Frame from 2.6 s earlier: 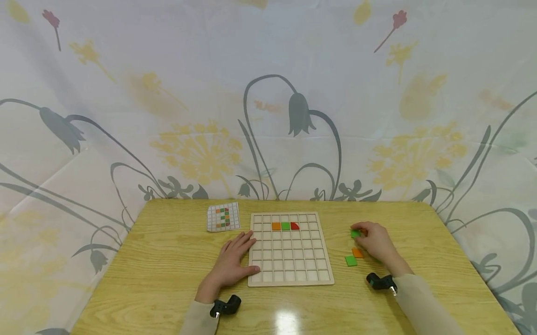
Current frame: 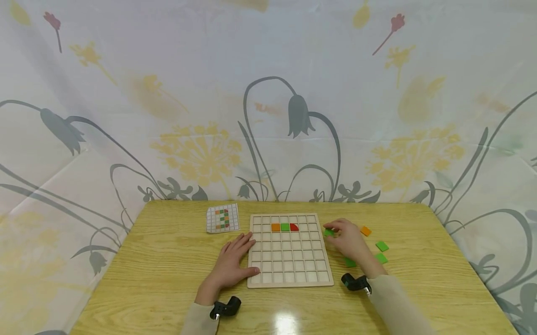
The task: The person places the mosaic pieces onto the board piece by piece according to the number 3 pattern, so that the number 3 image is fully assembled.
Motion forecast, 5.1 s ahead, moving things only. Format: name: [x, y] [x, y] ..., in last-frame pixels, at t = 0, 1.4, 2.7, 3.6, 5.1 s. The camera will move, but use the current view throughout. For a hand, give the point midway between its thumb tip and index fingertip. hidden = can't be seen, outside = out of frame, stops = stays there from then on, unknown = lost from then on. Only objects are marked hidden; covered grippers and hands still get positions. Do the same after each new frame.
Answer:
green square tile: [328, 233] [296, 235] stops
right hand: [327, 231] [296, 236] [300, 235] [298, 236] [312, 229]

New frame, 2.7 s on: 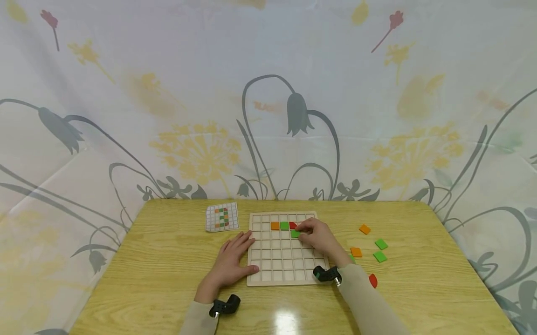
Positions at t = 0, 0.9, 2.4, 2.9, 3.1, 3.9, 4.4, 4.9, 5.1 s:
right hand: [299, 233] [298, 234] [311, 228] [342, 229] [350, 235] [355, 248] stops

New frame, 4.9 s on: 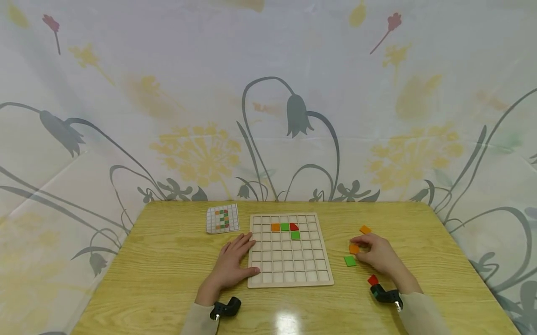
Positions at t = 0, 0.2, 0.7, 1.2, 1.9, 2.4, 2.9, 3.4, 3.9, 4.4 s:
orange square tile: [354, 248] [354, 248] [356, 246] [354, 244] [336, 243] [322, 242] [308, 245] [300, 245] stops
right hand: [354, 248] [353, 248] [356, 245] [352, 243] [336, 241] [322, 242] [309, 244] [299, 244] stops

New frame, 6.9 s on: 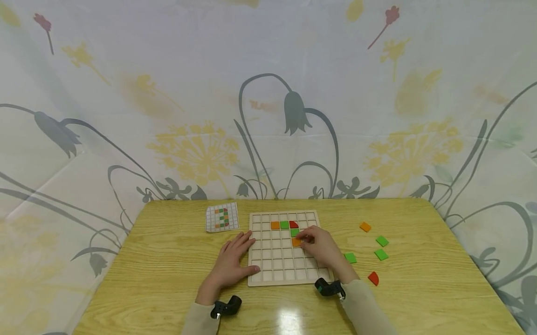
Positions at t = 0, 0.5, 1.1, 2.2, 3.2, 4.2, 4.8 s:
right hand: [300, 241] [307, 239] [330, 240] [348, 254] stops

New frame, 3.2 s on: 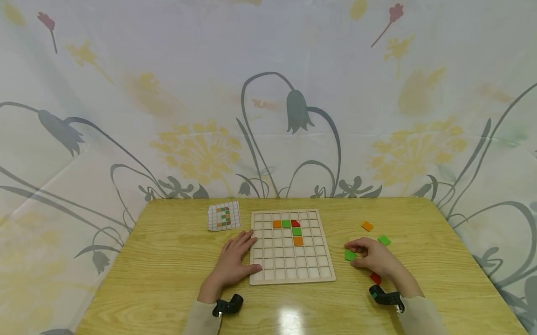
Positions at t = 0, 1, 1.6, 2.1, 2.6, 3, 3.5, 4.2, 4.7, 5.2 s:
green square tile: [350, 256] [351, 255] [351, 253] [351, 251] [342, 248] [332, 245] [318, 241] [301, 239] [291, 240] [288, 243]
right hand: [348, 255] [348, 255] [348, 253] [349, 250] [341, 248] [332, 244] [318, 241] [302, 239] [292, 240] [289, 242]

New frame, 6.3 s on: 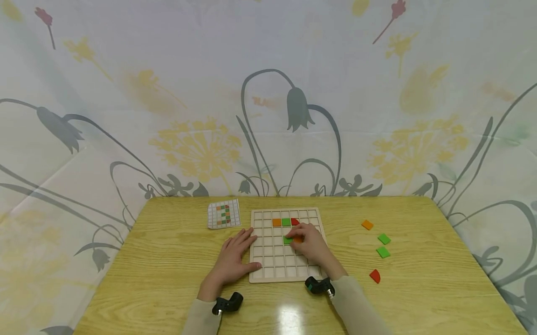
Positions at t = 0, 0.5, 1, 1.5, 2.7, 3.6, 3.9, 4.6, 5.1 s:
green square tile: [383, 252] [383, 252] [383, 252] [383, 252] [382, 251] [383, 251] [382, 250] [378, 249] [359, 248]
right hand: [290, 240] [291, 238] [303, 231] [341, 230] [383, 247] [379, 249] [380, 248] [374, 248] [357, 246]

